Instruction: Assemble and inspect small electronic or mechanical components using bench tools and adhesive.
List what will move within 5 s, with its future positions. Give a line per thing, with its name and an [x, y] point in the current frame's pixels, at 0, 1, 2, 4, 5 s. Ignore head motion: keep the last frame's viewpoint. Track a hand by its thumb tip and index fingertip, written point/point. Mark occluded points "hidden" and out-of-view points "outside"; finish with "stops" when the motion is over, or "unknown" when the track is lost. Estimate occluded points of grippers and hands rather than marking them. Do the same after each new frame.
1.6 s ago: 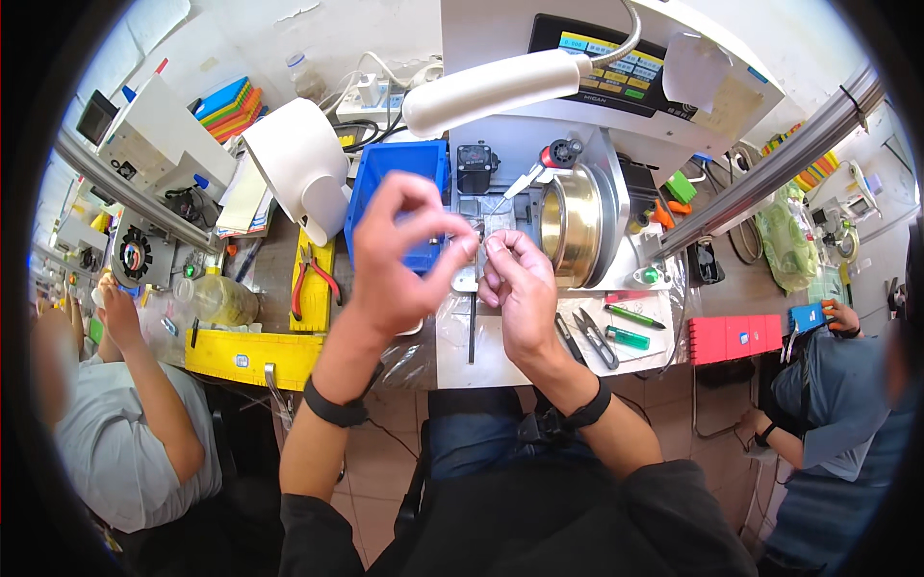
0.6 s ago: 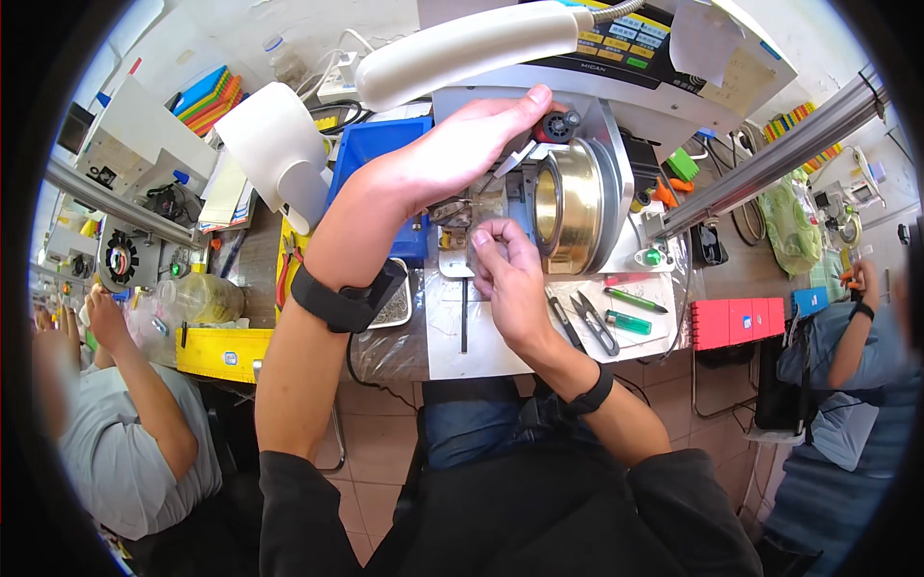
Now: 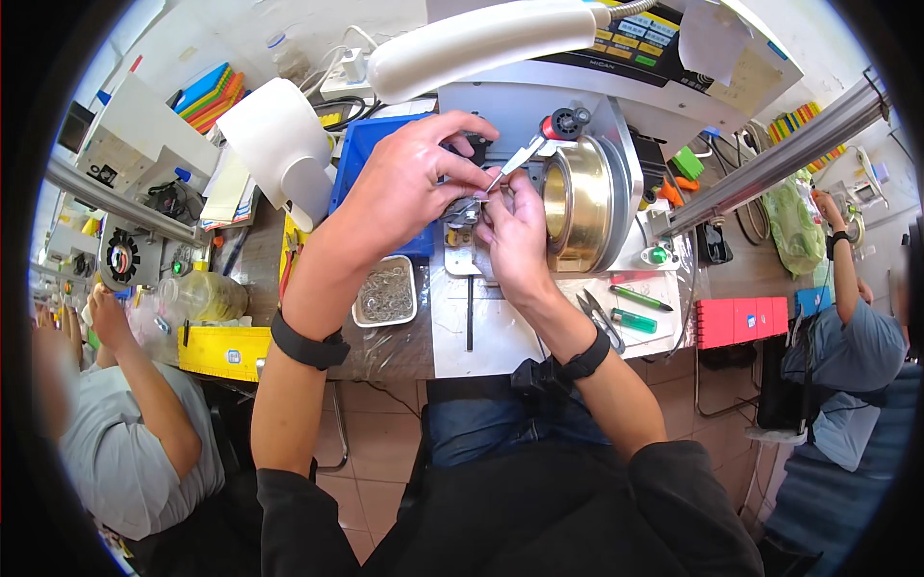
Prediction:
left hand: [475, 193]/[490, 178] [470, 222]/[483, 216] [462, 237]/[442, 233] stops
right hand: [484, 177]/[485, 175] [494, 283]/[484, 279] [498, 196]/[490, 196] [505, 199]/[493, 199] [504, 219]/[495, 210]

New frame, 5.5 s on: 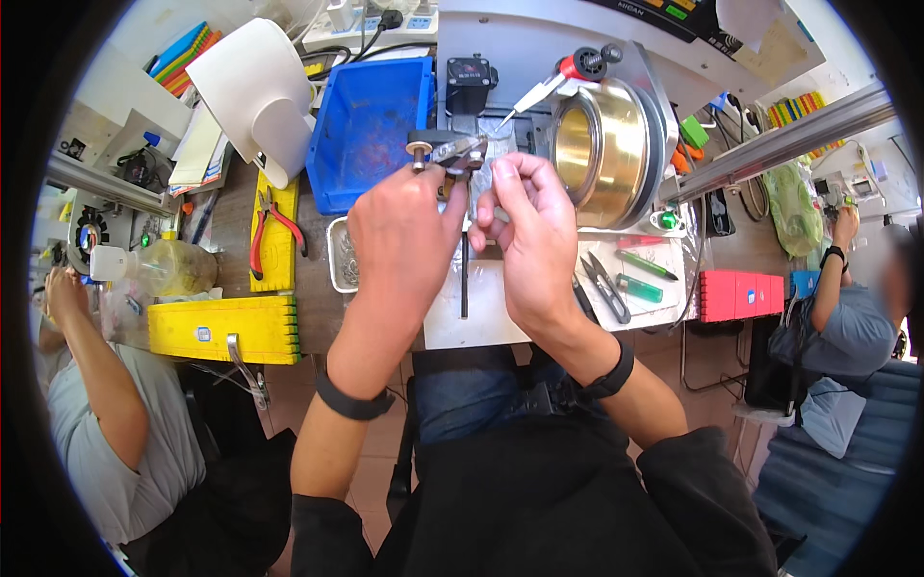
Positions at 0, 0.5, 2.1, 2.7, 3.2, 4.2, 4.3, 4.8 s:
blue-handled brush: hidden hidden hidden [523, 246] [523, 246] [542, 264] [540, 262] [578, 240]
left hand: [453, 191]/[440, 191] [579, 20]/[567, 36] [483, 135]/[490, 123] [476, 182]/[492, 171] [471, 190]/[492, 166] [465, 188]/[493, 172] [465, 187]/[496, 173] [467, 195]/[489, 175]
right hand: [510, 162]/[496, 167] [499, 174]/[489, 182] [492, 120]/[494, 128] [515, 279]/[511, 259] [532, 290]/[523, 277] [534, 264]/[530, 231] [536, 261]/[529, 232] [602, 282]/[581, 245]

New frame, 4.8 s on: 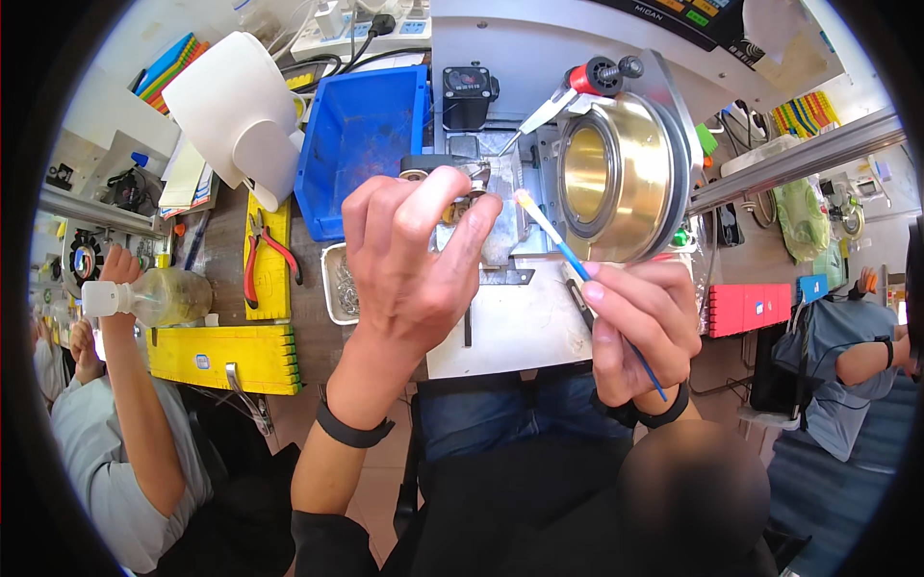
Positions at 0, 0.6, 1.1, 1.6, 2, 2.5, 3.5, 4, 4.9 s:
blue-handled brush: [591, 284] [565, 258] [559, 291] [531, 275] stops
left hand: [466, 222]/[490, 203] [465, 221]/[488, 202] [454, 212]/[492, 200] [465, 219]/[486, 203] [460, 216]/[481, 204] [461, 215]/[480, 206] [448, 215]/[475, 209] [423, 173]/[437, 159] [427, 182]/[435, 167]
right hand: [613, 316]/[592, 282] [599, 297]/[569, 259] [581, 312]/[562, 283] [570, 298]/[545, 269] [673, 273]/[683, 239] [677, 275]/[689, 240] [678, 276]/[691, 251] stops

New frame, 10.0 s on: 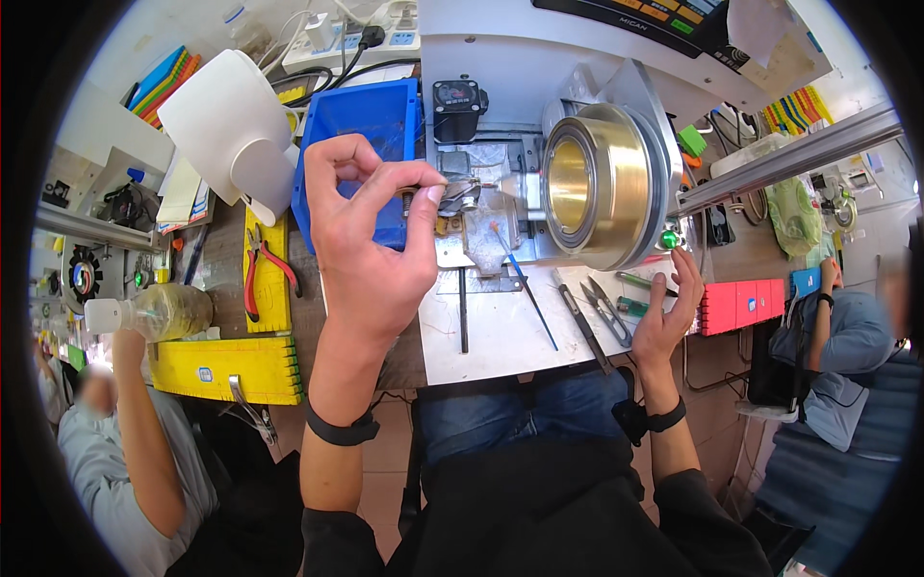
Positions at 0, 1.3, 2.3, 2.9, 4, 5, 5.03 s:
left hand: [427, 195]/[429, 179] [431, 207]/[468, 173] [427, 205]/[423, 196] [450, 206]/[440, 202] [473, 225]/[455, 210] [444, 209]/[461, 186] [450, 211]/[473, 191]
right hand: [664, 277]/[676, 251] [660, 276]/[673, 251] [669, 287]/[680, 267] [513, 281]/[463, 284] [490, 221]/[478, 235] [496, 213]/[485, 220] [495, 216]/[485, 223]

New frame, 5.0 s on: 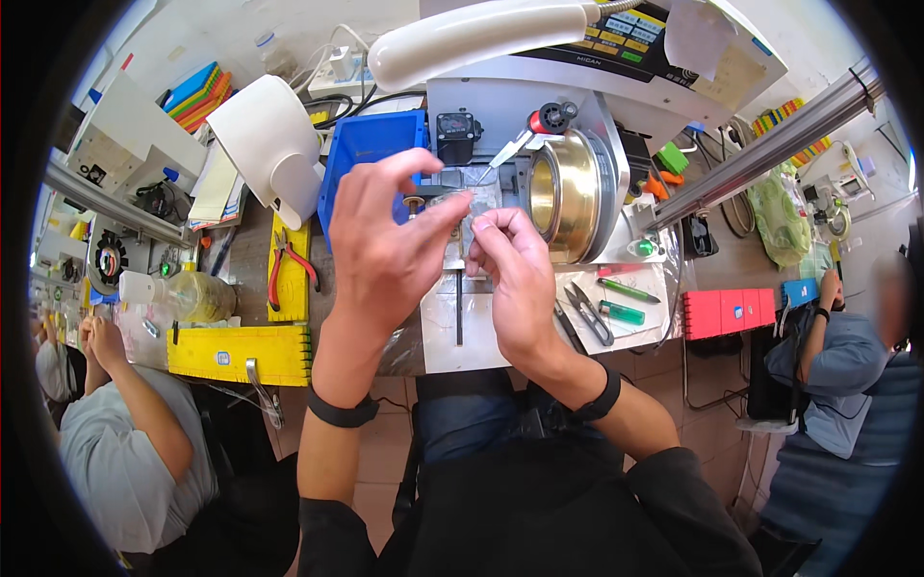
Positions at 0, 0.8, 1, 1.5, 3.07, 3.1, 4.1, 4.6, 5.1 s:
grey thread snips: [589, 314] [591, 309] [595, 312] [510, 256] [579, 314] [578, 313] [588, 315] stops
left hand: [445, 214]/[462, 197] [444, 182]/[446, 178] [439, 184]/[442, 178] [452, 168]/[451, 165] [349, 186]/[348, 158] [346, 186]/[341, 156] [460, 219]/[449, 232] [451, 190]/[416, 121] [462, 179]/[458, 137]
right hand: [482, 220]/[474, 226] [592, 308]/[595, 291] [588, 313]/[589, 295] [503, 247]/[499, 202] [569, 309]/[572, 288] [564, 309]/[567, 288] [484, 189]/[472, 194] [492, 187]/[483, 192] [489, 197]/[481, 193]

